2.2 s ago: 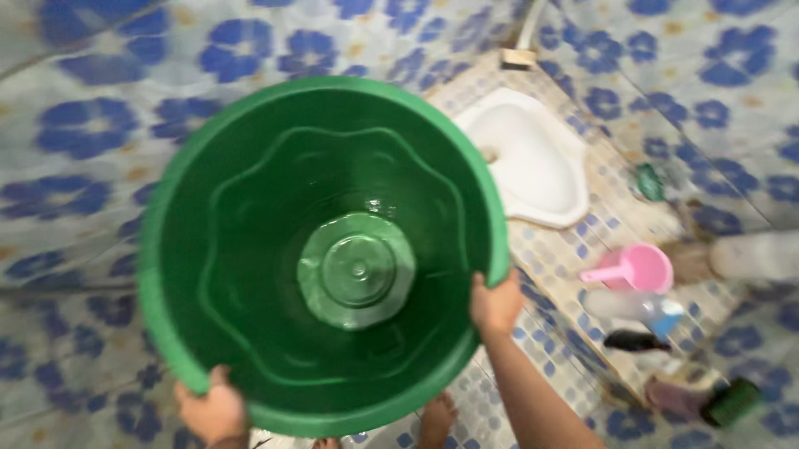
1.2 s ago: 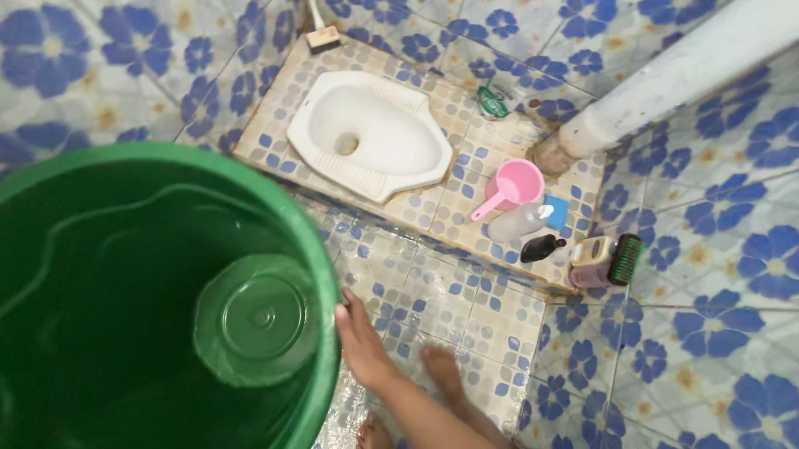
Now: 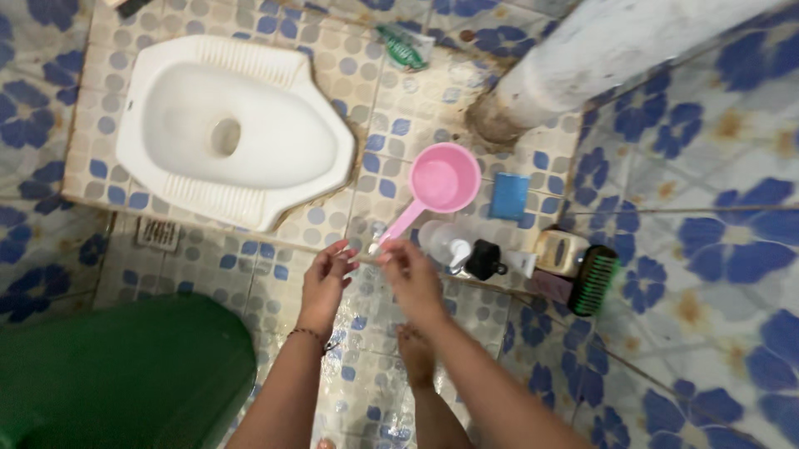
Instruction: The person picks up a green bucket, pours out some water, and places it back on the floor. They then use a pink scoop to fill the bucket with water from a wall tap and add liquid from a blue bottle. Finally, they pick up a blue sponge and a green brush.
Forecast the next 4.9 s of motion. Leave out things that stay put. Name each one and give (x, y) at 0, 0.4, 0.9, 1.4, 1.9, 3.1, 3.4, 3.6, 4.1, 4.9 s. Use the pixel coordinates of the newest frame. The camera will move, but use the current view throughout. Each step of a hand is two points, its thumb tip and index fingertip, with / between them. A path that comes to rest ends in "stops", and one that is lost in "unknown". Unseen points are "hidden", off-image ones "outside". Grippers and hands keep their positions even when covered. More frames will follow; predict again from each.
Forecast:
pink water scoop: (443, 180) (443, 180) (443, 180) (429, 178) (318, 120) hidden hidden hidden hidden outside
blue sponge: (508, 196) (508, 196) (493, 188) (487, 194) (429, 156) hidden hidden hidden hidden hidden
left hand: (342, 254)/(347, 242) (290, 267)/(295, 256) (328, 260)/(327, 247) (378, 229)/(364, 206) (342, 199)/(336, 197) unknown
right hand: (385, 256)/(382, 248) (465, 193)/(468, 187) (472, 209)/(487, 173) (470, 221)/(489, 177) (428, 159)/(441, 135) unknown

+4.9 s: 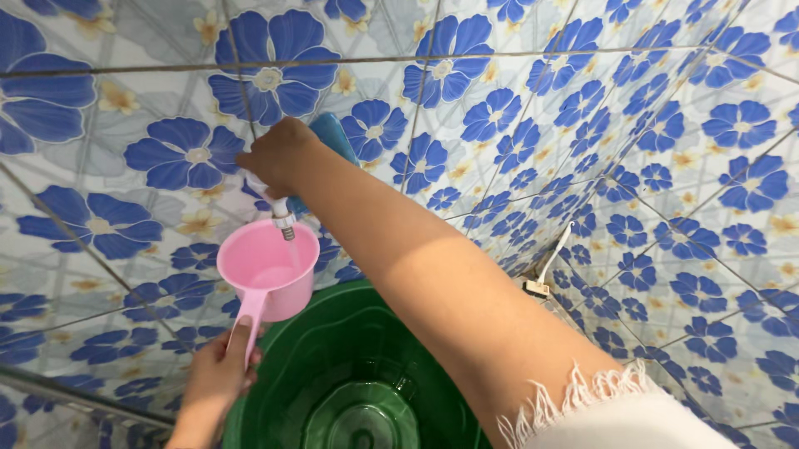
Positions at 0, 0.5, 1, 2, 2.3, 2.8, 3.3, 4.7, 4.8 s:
pink water scoop: (268, 266) (286, 283) (282, 294) (288, 283) (281, 293) (277, 289) (322, 280) (546, 423) (568, 440)
blue sponge: (331, 140) (326, 148) (302, 156) (275, 286) (262, 296) (262, 296) (302, 287) (471, 368) (485, 384)
white tap knob: (260, 175) (263, 170) (232, 181) (255, 151) (234, 168) (240, 163) (281, 132) hidden hidden
left hand: (246, 324)/(264, 337) (258, 338)/(271, 351) (254, 357)/(268, 367) (257, 347)/(274, 358) (244, 360)/(261, 371) (234, 365)/(254, 374) (280, 369)/(294, 373) outside outside
right hand: (276, 197)/(253, 167) (256, 174)/(226, 167) (245, 183)/(207, 171) (293, 243)/(300, 215) (234, 189)/(205, 158) (210, 155)/(223, 152) (307, 281)/(295, 255) (512, 407)/(518, 419) (532, 436)/(539, 417)

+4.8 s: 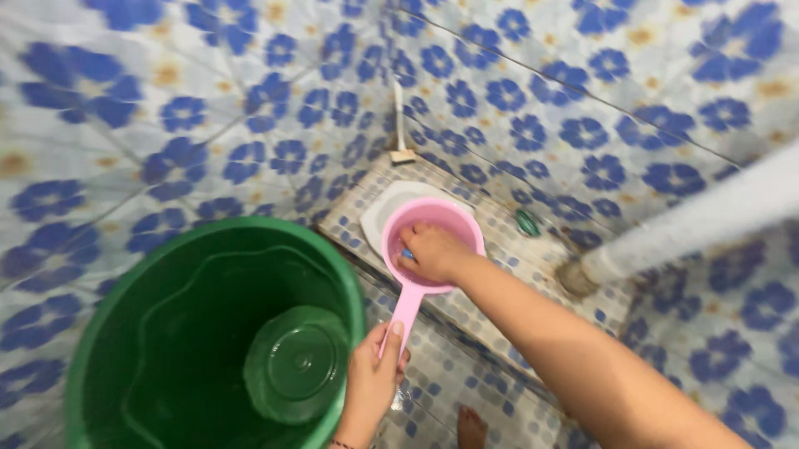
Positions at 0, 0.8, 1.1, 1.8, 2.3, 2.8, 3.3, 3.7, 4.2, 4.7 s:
pink water scoop: (432, 247) (601, 255) (576, 254) (510, 286) (506, 292) (501, 312) (501, 312) (501, 312) hidden hidden
blue sponge: (408, 253) (551, 280) (499, 298) (499, 298) (499, 298) (499, 298) (499, 298) hidden hidden hidden
left hand: (400, 328)/(413, 332) (569, 302)/(570, 309) (549, 297)/(552, 303) (495, 313)/(500, 321) (491, 318)/(494, 321) (491, 324)/(489, 321) (462, 256)/(465, 248) (331, 301)/(329, 285) outside outside
right hand: (400, 261)/(407, 244) (598, 259)/(594, 240) (595, 267)/(605, 265) (504, 301)/(492, 306) (494, 310)/(488, 312) (495, 328)/(499, 317) (519, 264)/(524, 247) (391, 271)/(381, 241) outside outside

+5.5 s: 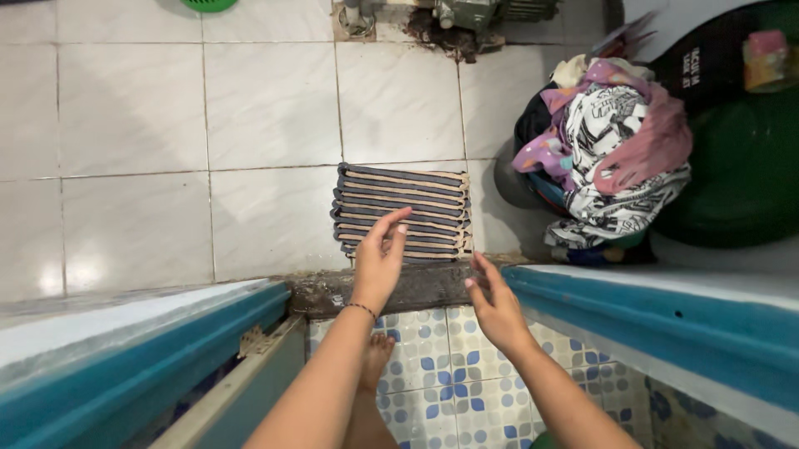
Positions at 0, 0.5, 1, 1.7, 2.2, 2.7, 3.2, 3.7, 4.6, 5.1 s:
blue liquid bottle: hidden hidden (529, 234) (498, 228) (464, 198) (364, 140) outside hidden outside outside
gold bottle cap: hidden hidden hidden hidden hidden (412, 92) outside hidden hidden outside
left hand: (406, 226)/(410, 211) (368, 190)/(373, 177) (357, 148)/(360, 136) (319, 134)/(321, 124) (342, 173)/(343, 155) (387, 204)/(366, 115) outside unknown
right hand: (470, 283)/(478, 253) (468, 245)/(473, 224) (506, 241)/(521, 233) (500, 242)/(512, 234) (462, 207)/(467, 196) (375, 120)/(385, 80) outside unknown

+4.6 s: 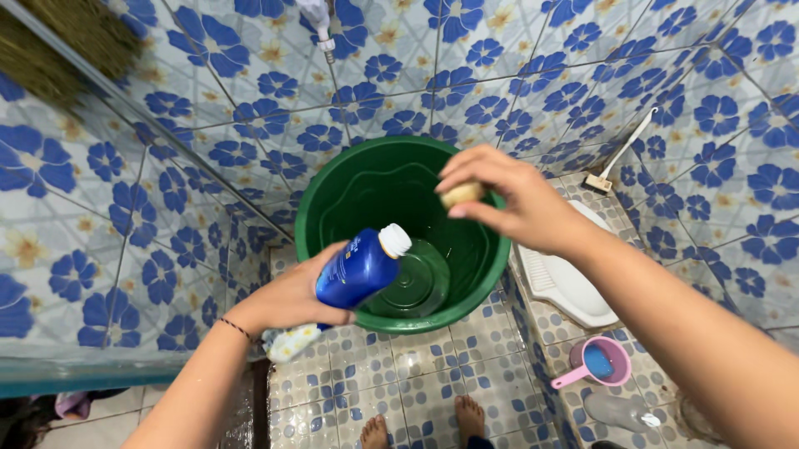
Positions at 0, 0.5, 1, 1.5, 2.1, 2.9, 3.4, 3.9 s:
blue liquid bottle: (347, 278) (302, 240) (287, 234) (284, 230) (277, 225) (275, 224) (275, 223) (288, 235)
gold bottle cap: (462, 193) (526, 299) (533, 318) (533, 323) (533, 324) (534, 326) (534, 327) (526, 310)
left hand: (345, 321)/(357, 245) (301, 281)/(305, 205) (284, 274)/(292, 200) (280, 267)/(289, 195) (272, 263)/(282, 192) (269, 263)/(279, 192) (273, 262)/(275, 189) (311, 262)/(276, 202)
right hand: (454, 218)/(445, 194) (514, 308)/(512, 290) (521, 326)/(520, 309) (520, 330)/(519, 312) (520, 332)/(518, 314) (520, 334)/(519, 316) (520, 336)/(519, 318) (513, 311)/(511, 294)

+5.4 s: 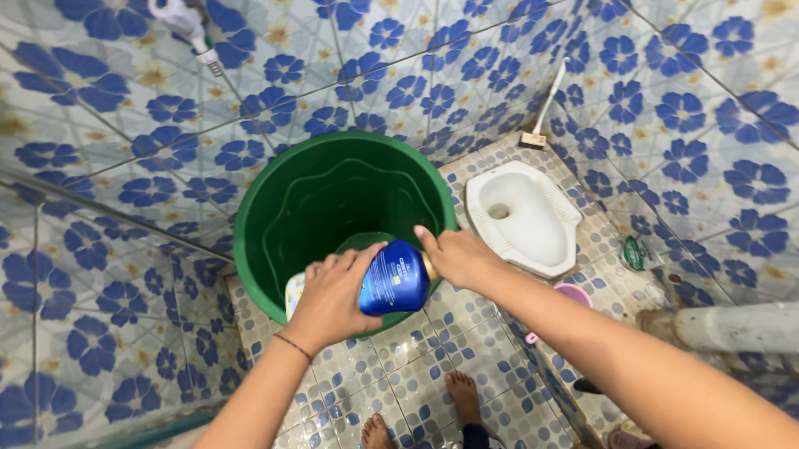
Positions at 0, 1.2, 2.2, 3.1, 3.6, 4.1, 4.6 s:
blue sponge: (580, 290) (580, 290) (580, 290) (559, 303) (550, 294) (555, 311) (547, 297)
blue liquid bottle: (378, 282) (658, 393) (617, 380) stops
gold bottle cap: (431, 264) (681, 397) (636, 385) stops
green-bristled scrub brush: hidden (652, 436) outside (638, 373) (638, 373) outside outside
left hand: (375, 326)/(382, 245) (581, 321)/(588, 287) (554, 312)/(561, 299) (524, 305)/(530, 293) (534, 297)/(531, 295) (540, 310)/(535, 307) (533, 296)/(533, 298)
right hand: (416, 229)/(437, 256) (657, 379)/(700, 385) outside (537, 324)/(540, 309) (532, 308)/(534, 303) outside outside

